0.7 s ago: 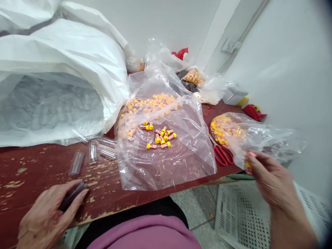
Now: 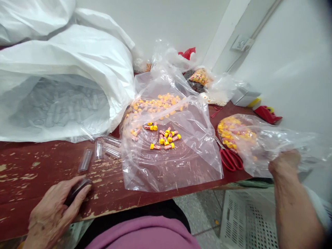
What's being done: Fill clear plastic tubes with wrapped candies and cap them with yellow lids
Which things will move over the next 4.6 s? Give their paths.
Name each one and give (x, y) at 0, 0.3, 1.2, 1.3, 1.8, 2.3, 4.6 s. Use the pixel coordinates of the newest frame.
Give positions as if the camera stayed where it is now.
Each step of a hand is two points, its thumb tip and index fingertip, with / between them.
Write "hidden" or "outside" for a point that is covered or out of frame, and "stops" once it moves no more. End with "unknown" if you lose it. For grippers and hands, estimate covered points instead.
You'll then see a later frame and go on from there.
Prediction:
pair of clear plastic tubes: hidden (70, 190) (104, 209) (101, 210) (97, 211) (41, 203) outside
yellow lid with red candy: hidden hidden (109, 188) (102, 192) (95, 197) (42, 195) (47, 235)

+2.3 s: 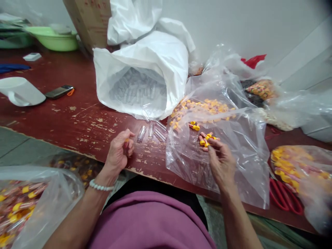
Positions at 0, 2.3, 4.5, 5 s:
pair of clear plastic tubes: (126, 147) (136, 183) hidden hidden
yellow lid with red candy: (127, 142) (130, 167) hidden hidden
pair of clear plastic tubes: (151, 130) (151, 130) (151, 130) (168, 149)
left hand: (130, 132)/(132, 136) (143, 171)/(147, 170) (84, 156)/(82, 144) (149, 133)/(158, 130)
right hand: (208, 147)/(207, 140) (136, 184)/(137, 160) (166, 139)/(165, 133) (172, 147)/(170, 141)

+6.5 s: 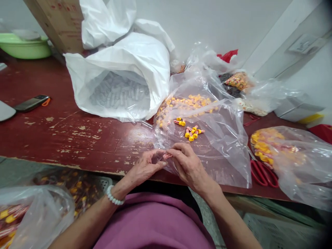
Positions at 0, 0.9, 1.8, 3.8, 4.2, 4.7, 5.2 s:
yellow lid with red candy: (168, 156) (162, 151) (167, 157) hidden hidden hidden hidden
left hand: (168, 162)/(171, 155) (160, 157)/(164, 155) (168, 159)/(168, 159) unknown
right hand: (175, 158)/(165, 150) (171, 167)/(161, 150) (174, 153)/(169, 148) (168, 148)/(168, 143) (165, 151)/(167, 145) (166, 151)/(164, 148) (177, 148)/(175, 145)

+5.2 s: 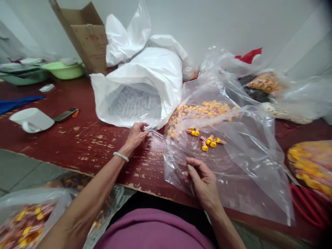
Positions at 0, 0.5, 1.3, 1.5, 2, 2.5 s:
pair of clear plastic tubes: (157, 135) (157, 136) (160, 168) (160, 174) (176, 184) (166, 173)
yellow lid with red candy: (204, 146) (204, 146) (175, 168) (175, 172) (187, 181) (168, 164)
left hand: (147, 131)/(147, 126) (154, 138)/(158, 137) (168, 176)/(170, 167) (170, 181)/(173, 173) (186, 189)/(186, 182) (173, 175)/(171, 170)
right hand: (189, 164)/(186, 159) (204, 149)/(201, 145) (180, 168)/(175, 165) (186, 158)/(181, 153) (193, 148)/(188, 143) (211, 144)/(212, 142)

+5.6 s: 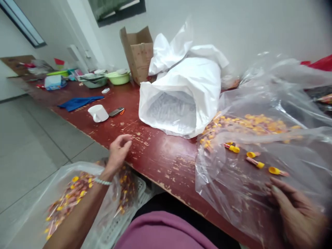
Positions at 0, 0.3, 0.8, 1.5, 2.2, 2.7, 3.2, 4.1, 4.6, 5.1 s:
pair of clear plastic tubes: hidden hidden (177, 128) (203, 177) (193, 182) (206, 186) (207, 189) (207, 188) (203, 183) (207, 188)
yellow lid with red candy: (277, 172) (277, 172) (277, 172) (277, 172) (277, 172) (277, 172) (282, 170) (214, 185) (203, 173) (213, 187)
yellow lid with red candy: (256, 163) (256, 163) (256, 163) (256, 163) (256, 163) (256, 163) (256, 163) (256, 163) (254, 161) (229, 185)
left hand: (132, 142)/(131, 138) (178, 126)/(180, 121) (176, 130)/(179, 127) (210, 190)/(213, 177) (204, 192)/(203, 180) (213, 185)/(213, 178) (210, 194)/(214, 180) (223, 200)/(221, 195) (218, 188)/(213, 179) (227, 199)/(224, 195)
right hand: (270, 185)/(267, 177) (267, 187)/(263, 180) (265, 186)/(262, 180) (213, 179)/(211, 165) (204, 185)/(199, 172) (213, 188)/(216, 166) (277, 169)/(272, 164) (234, 210)/(218, 187) (256, 163)/(250, 158) (229, 190)/(216, 178)

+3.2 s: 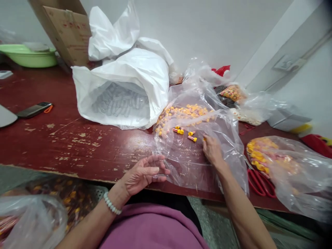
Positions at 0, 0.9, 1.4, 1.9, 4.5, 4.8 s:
yellow lid with red candy: (205, 139) (165, 164) (157, 156) (165, 165) hidden hidden
yellow lid with red candy: (192, 138) (192, 138) (191, 137) (172, 159) hidden hidden
left hand: (160, 171)/(163, 159) (169, 171)/(169, 169) (165, 164)/(163, 159) (172, 169)/(171, 168) outside (104, 127)/(107, 122)
right hand: (201, 139)/(199, 137) (177, 175)/(165, 163) (192, 139)/(189, 136) (171, 162)/(162, 156) (182, 153)/(182, 148) (189, 153)/(190, 149)

